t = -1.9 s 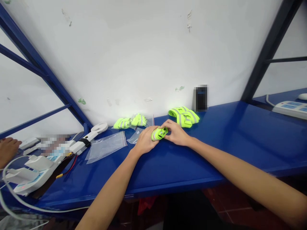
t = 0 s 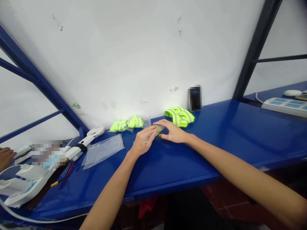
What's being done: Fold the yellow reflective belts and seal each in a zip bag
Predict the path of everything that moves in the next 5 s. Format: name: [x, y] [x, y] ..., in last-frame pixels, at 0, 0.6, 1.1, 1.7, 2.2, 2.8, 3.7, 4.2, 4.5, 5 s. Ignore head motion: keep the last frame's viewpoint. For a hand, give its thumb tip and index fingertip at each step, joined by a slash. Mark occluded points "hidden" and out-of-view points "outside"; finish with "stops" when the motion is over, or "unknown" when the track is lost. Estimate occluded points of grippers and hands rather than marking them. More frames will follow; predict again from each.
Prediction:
folded yellow reflective belt: [157, 131] [155, 129] [152, 133] [158, 140] [159, 148] [163, 153] [163, 153] [163, 153] [163, 155] [161, 157]
clear zip bag: [152, 134] [152, 133] [155, 135] [160, 138] [158, 147] [162, 152] [162, 153] [162, 152] [162, 153] [161, 155]
left hand: [155, 135]/[160, 129] [152, 133]/[156, 128] [155, 137]/[156, 126] [155, 136]/[157, 130] [150, 132]/[149, 136] [156, 133]/[156, 136] stops
right hand: [161, 135]/[153, 124] [161, 128]/[158, 127] [166, 131]/[154, 128] [168, 122]/[165, 124] [165, 132]/[163, 131] [159, 132]/[157, 132] [159, 135]/[161, 138] [161, 135]/[163, 139] [172, 136]/[174, 139] [175, 138]/[184, 140]

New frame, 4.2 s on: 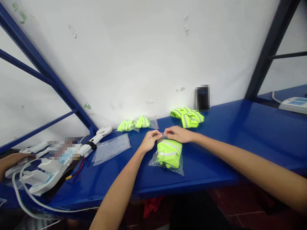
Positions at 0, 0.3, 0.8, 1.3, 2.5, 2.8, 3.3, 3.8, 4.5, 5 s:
folded yellow reflective belt: [169, 153] [168, 155] [167, 157] [163, 150] [125, 128] [124, 125] [134, 118] [132, 118] stops
clear zip bag: [168, 153] [167, 153] [167, 155] [162, 148] [127, 126] [128, 123] [137, 117] stops
yellow reflective belt with black buckle: [192, 119] [192, 119] [192, 119] [192, 119] [187, 127] [158, 148] [161, 144] [159, 142] [160, 139] [158, 145]
left hand: [162, 135]/[161, 138] [163, 135]/[162, 138] [162, 135]/[162, 137] [152, 128]/[154, 130] [138, 127]/[136, 123] [132, 126]/[133, 120] [142, 123]/[144, 119] [151, 128]/[155, 130] [148, 130]/[150, 131] [151, 131]/[153, 140]
right hand: [167, 136]/[168, 139] [178, 137]/[180, 140] [181, 139]/[190, 141] [175, 138]/[175, 137] [186, 121]/[185, 121] [162, 143]/[156, 139] [165, 149]/[156, 135] [167, 149]/[162, 125] [171, 134]/[161, 133] [171, 139]/[162, 138]

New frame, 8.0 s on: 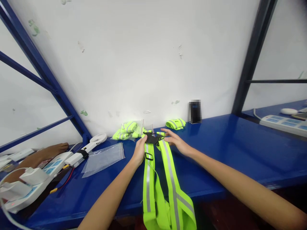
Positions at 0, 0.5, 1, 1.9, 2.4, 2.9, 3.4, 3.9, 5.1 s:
yellow reflective belt with black buckle: [162, 179] [156, 178] [157, 178] [158, 178] [156, 177] [157, 176] [158, 178] [157, 177] [157, 174]
left hand: [147, 135]/[151, 136] [146, 137]/[150, 135] [152, 140]/[153, 136] [155, 144]/[154, 139] [155, 144]/[153, 140] [156, 143]/[154, 139] [156, 144]/[154, 138] [154, 144]/[153, 139] [151, 140]/[150, 136]
right hand: [164, 140]/[161, 132] [156, 139]/[152, 134] [158, 140]/[154, 136] [161, 140]/[157, 136] [161, 143]/[157, 130] [161, 142]/[157, 132] [160, 142]/[159, 131] [156, 139]/[156, 132] [159, 135]/[159, 132]

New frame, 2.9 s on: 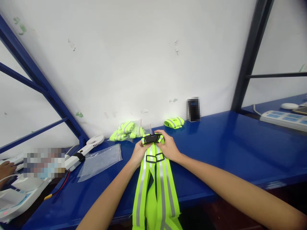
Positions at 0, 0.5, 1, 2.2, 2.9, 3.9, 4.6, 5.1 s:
left hand: [154, 144]/[152, 140] [154, 145]/[151, 139] [152, 145]/[151, 140] [149, 141]/[147, 137] [150, 141]/[149, 135] [145, 138]/[147, 137] [150, 145]/[145, 133] [150, 143]/[147, 134]
right hand: [159, 143]/[154, 132] [157, 143]/[156, 132] [154, 140]/[154, 133] [157, 135]/[156, 132] [156, 139]/[156, 131] [156, 139]/[152, 136] [156, 144]/[155, 134] [154, 144]/[154, 135]

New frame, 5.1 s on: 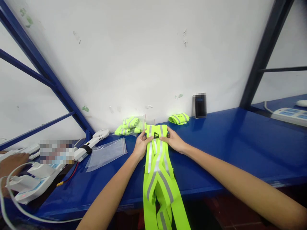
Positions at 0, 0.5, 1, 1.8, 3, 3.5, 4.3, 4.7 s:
yellow reflective belt with black buckle: [160, 171] [161, 170] [163, 172] [169, 174] [168, 173] [164, 174] [162, 170] [163, 169]
left hand: [154, 137]/[151, 129] [159, 142]/[156, 134] [161, 143]/[159, 137] [164, 146]/[158, 134] [166, 143]/[165, 141] [167, 145]/[166, 140] [163, 143]/[162, 140] [162, 144]/[160, 138]
right hand: [159, 138]/[159, 129] [159, 137]/[161, 130] [161, 138]/[161, 131] [167, 137]/[165, 134] [167, 135]/[167, 131] [169, 136]/[162, 128] [162, 139]/[158, 134] [161, 143]/[158, 137]

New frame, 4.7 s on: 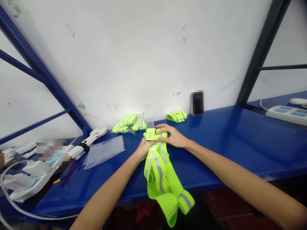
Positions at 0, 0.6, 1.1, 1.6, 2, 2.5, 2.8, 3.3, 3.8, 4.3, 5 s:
yellow reflective belt with black buckle: [161, 166] [161, 158] [161, 149] [160, 143] [153, 150] [154, 146] [153, 144] [155, 143] [154, 140] [154, 134] [150, 135]
left hand: [160, 141]/[158, 135] [159, 140]/[158, 133] [159, 140]/[157, 131] [160, 140]/[160, 134] [157, 138]/[157, 132] [154, 135]/[154, 131] [153, 134]/[150, 128] [153, 138]/[150, 128] [150, 136]/[147, 129] [153, 135]/[153, 131] [144, 128]/[140, 122]
right hand: [158, 140]/[155, 134] [160, 139]/[157, 123] [162, 131]/[159, 125] [163, 129]/[160, 118] [163, 135]/[153, 131] [160, 141]/[152, 137] [160, 144]/[152, 136] [157, 141]/[154, 127] [158, 149]/[153, 124] [158, 136]/[159, 125] [160, 128]/[161, 129]

